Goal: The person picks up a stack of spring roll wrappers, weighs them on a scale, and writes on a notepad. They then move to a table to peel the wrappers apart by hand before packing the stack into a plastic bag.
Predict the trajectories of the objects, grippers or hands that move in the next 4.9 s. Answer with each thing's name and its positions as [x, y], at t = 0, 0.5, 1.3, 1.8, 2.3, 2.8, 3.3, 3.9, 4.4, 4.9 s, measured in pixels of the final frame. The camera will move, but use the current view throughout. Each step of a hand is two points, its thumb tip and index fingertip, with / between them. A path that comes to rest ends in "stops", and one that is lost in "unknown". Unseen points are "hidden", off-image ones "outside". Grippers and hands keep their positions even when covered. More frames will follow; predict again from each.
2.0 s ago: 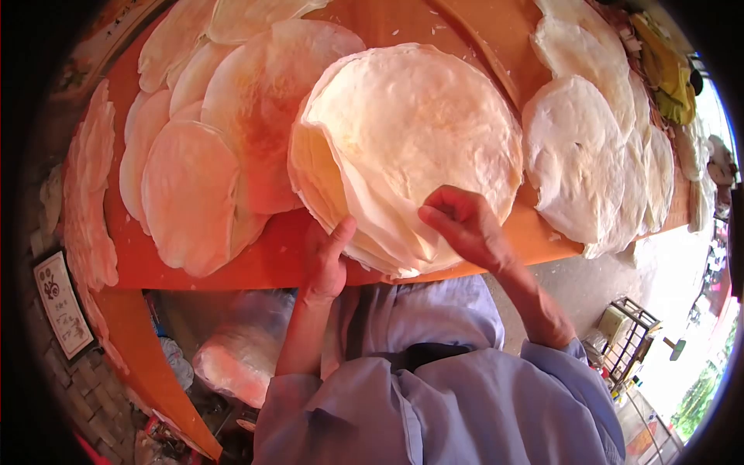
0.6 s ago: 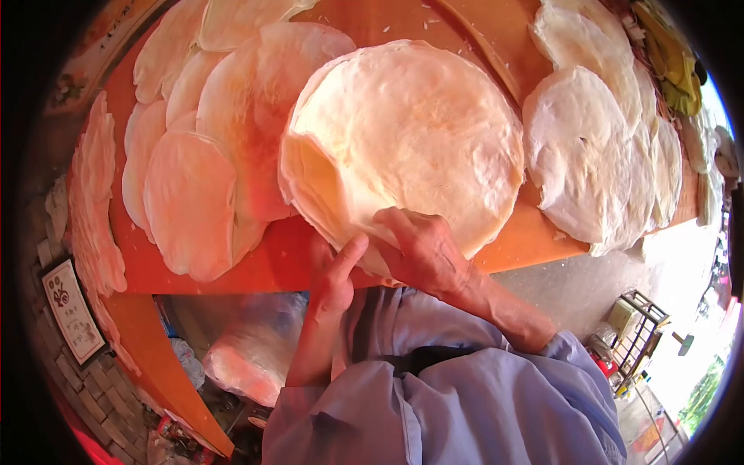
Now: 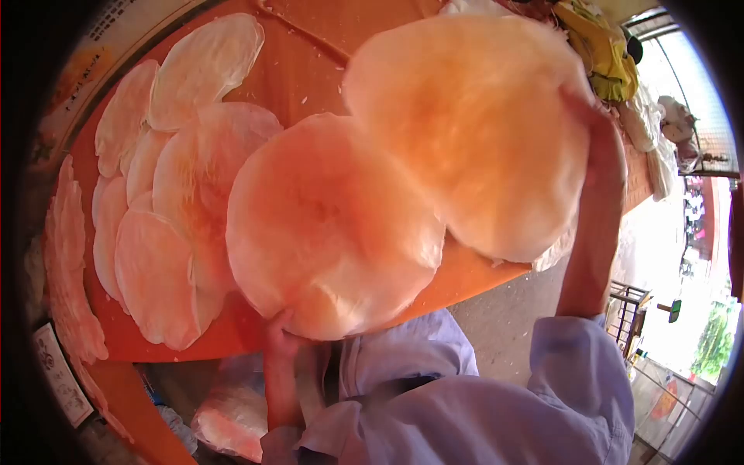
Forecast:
stack of spring roll wrappers: [331, 230] [335, 225] [328, 222] [330, 235] [328, 233] [316, 244] [305, 247] [316, 240] [323, 237] [328, 234]
round spring roll wrapper: [471, 134] outside [423, 18] [423, 18] [423, 18] hidden hidden hidden hidden hidden
round spring roll wrapper: [331, 230] [334, 225] [331, 208] [439, 101] [472, 92] stops
round spring roll wrapper: hidden hidden hidden [331, 235] [325, 240] [254, 308] [216, 318] [256, 265] [447, 140] outside
left hand: [286, 311]/[289, 289] [276, 318]/[272, 288] [295, 300]/[276, 273] [278, 312]/[263, 290] [272, 321]/[271, 293] [286, 307]/[282, 279] [263, 303]/[270, 278] [269, 293]/[277, 269] [275, 307]/[264, 283] [259, 313]/[256, 290]
right hand: [562, 86]/[541, 82] [551, 6]/[542, 7] [340, 275]/[331, 253] [512, 27]/[479, 25] [465, 182]/[459, 180] [310, 307]/[306, 289] [297, 321]/[303, 294] [328, 253]/[332, 258] [531, 137]/[530, 136] outside

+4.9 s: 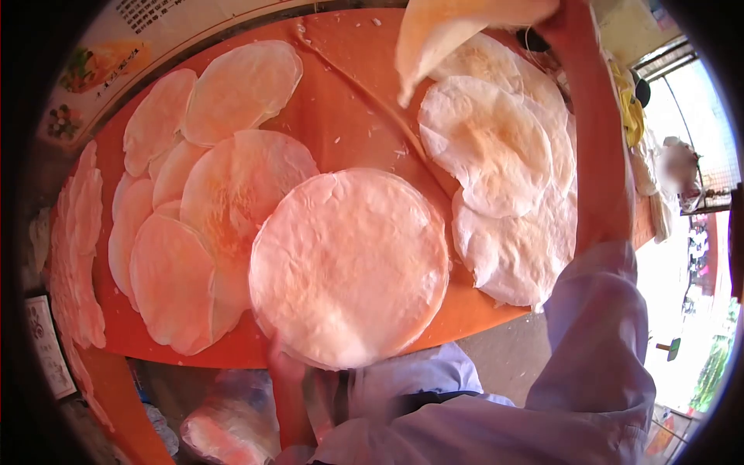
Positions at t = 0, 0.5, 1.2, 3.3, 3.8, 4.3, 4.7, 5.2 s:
stack of spring roll wrappers: [349, 267] [360, 260] [346, 266] hidden [308, 288] [306, 295] [291, 300] [289, 304]
round spring roll wrapper: [459, 26] [418, 66] [418, 66] hidden hidden hidden hidden hidden
round spring roll wrapper: [349, 267] [365, 243] [494, 179] [483, 133] hidden hidden hidden hidden
round spring roll wrapper: hidden hidden [346, 266] hidden [448, 199] stops
round spring roll wrapper: hidden hidden hidden hidden [308, 287] [315, 279] [440, 242] [426, 322]
round spring roll wrapper: hidden hidden hidden hidden hidden hidden [291, 301] [277, 313]
left hand: [277, 331]/[275, 310] [326, 320]/[319, 297] [290, 330]/[274, 307] unknown
right hand: outside [338, 304]/[328, 273] [573, 140]/[562, 135] unknown

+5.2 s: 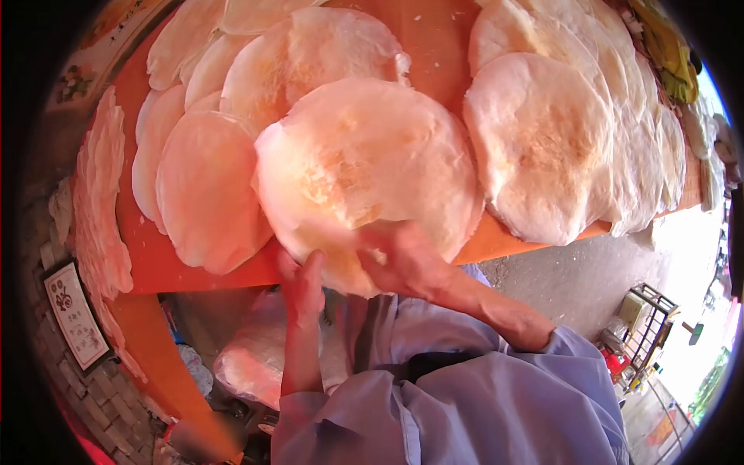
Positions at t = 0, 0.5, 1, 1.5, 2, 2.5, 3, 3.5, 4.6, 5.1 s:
stack of spring roll wrappers: [367, 184] [332, 205] [330, 197] [312, 208] [315, 195] [291, 200] [270, 192] [319, 79] [342, 98] [327, 102]
round spring roll wrapper: [367, 177] [489, 81] [431, 90] [431, 90] [431, 90] [431, 90] [431, 90] hidden hidden hidden
round spring roll wrapper: hidden [326, 207] [311, 185] [429, 82] [392, 9] [392, 9] [392, 9] hidden hidden hidden
round spring roll wrapper: hidden hidden hidden [306, 207] [280, 180] [473, 89] [411, 96] hidden hidden hidden
round spring roll wrapper: [213, 192] [213, 192] [213, 192] [213, 192] [213, 192] [213, 192] [213, 192] [213, 192] [108, 212] [178, 216]
left hand: [321, 244]/[309, 219] [257, 257]/[260, 233] [275, 242]/[287, 220] [228, 265]/[233, 249] [254, 255]/[262, 232] [210, 264]/[212, 254] [199, 258]/[217, 239] [247, 237]/[235, 199] [80, 257]/[77, 245] [161, 284]/[163, 275]
right hand: [364, 257]/[367, 238] [599, 37]/[604, 34] [320, 249]/[317, 227] outside [276, 262]/[290, 231] [578, 85]/[588, 82] [232, 275]/[227, 241] [366, 21]/outside [390, 164]/[397, 124] [271, 181]/[264, 169]

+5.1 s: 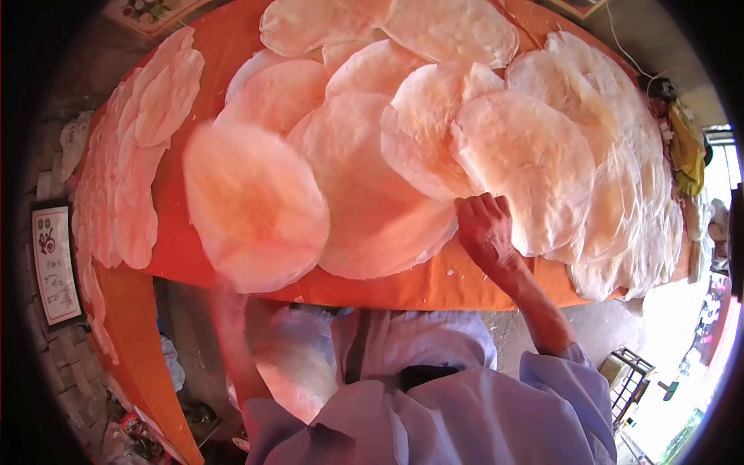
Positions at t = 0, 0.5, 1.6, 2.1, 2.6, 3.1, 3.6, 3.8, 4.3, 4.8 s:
stack of spring roll wrappers: [525, 172] [473, 154] outside hidden hidden hidden hidden hidden hidden hidden
round slatted steamer rack: hidden hidden hidden hidden [420, 444] [420, 444] [419, 457] outside [268, 394] [276, 410]
left hand: [217, 279]/[218, 268] [222, 285]/[213, 278] [313, 256]/[296, 244] [308, 263]/[293, 253] [392, 418]/[383, 419] [478, 429]/[484, 432] [469, 463]/[471, 462] outside [476, 431]/[482, 432] [483, 423]/[483, 420]
right hand: [464, 216]/[462, 203] [637, 143]/[626, 128] outside [460, 112]/[453, 92] [392, 284]/[361, 272] [395, 434]/[391, 431] [387, 447]/[391, 441] [349, 454]/[353, 450] [269, 370]/[274, 362] [410, 420]/[411, 411]

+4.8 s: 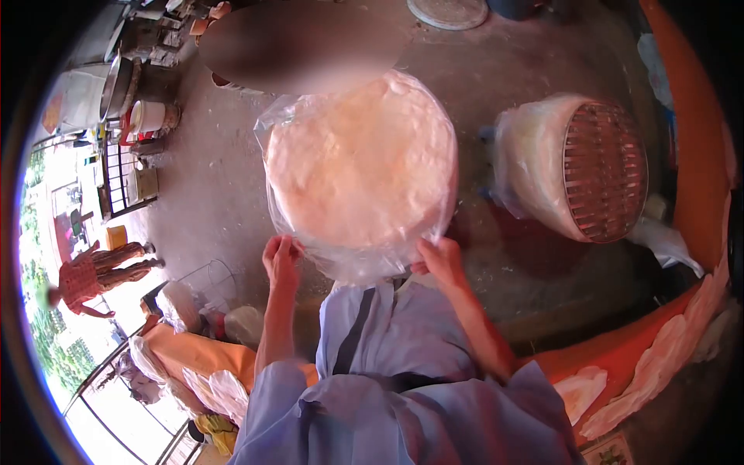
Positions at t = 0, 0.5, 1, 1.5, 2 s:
clear plastic bag of wrappers: [358, 174] [383, 161] [379, 169] [377, 169] [381, 157]
left hand: [287, 235]/[291, 240] [261, 132]/[246, 120] [295, 118]/[297, 117] [316, 155]/[313, 152] [305, 174]/[305, 157]
right hand: [417, 240]/[417, 244] [414, 190]/[400, 189] [403, 179]/[380, 169] [373, 185]/[339, 189] [352, 155]/[336, 155]

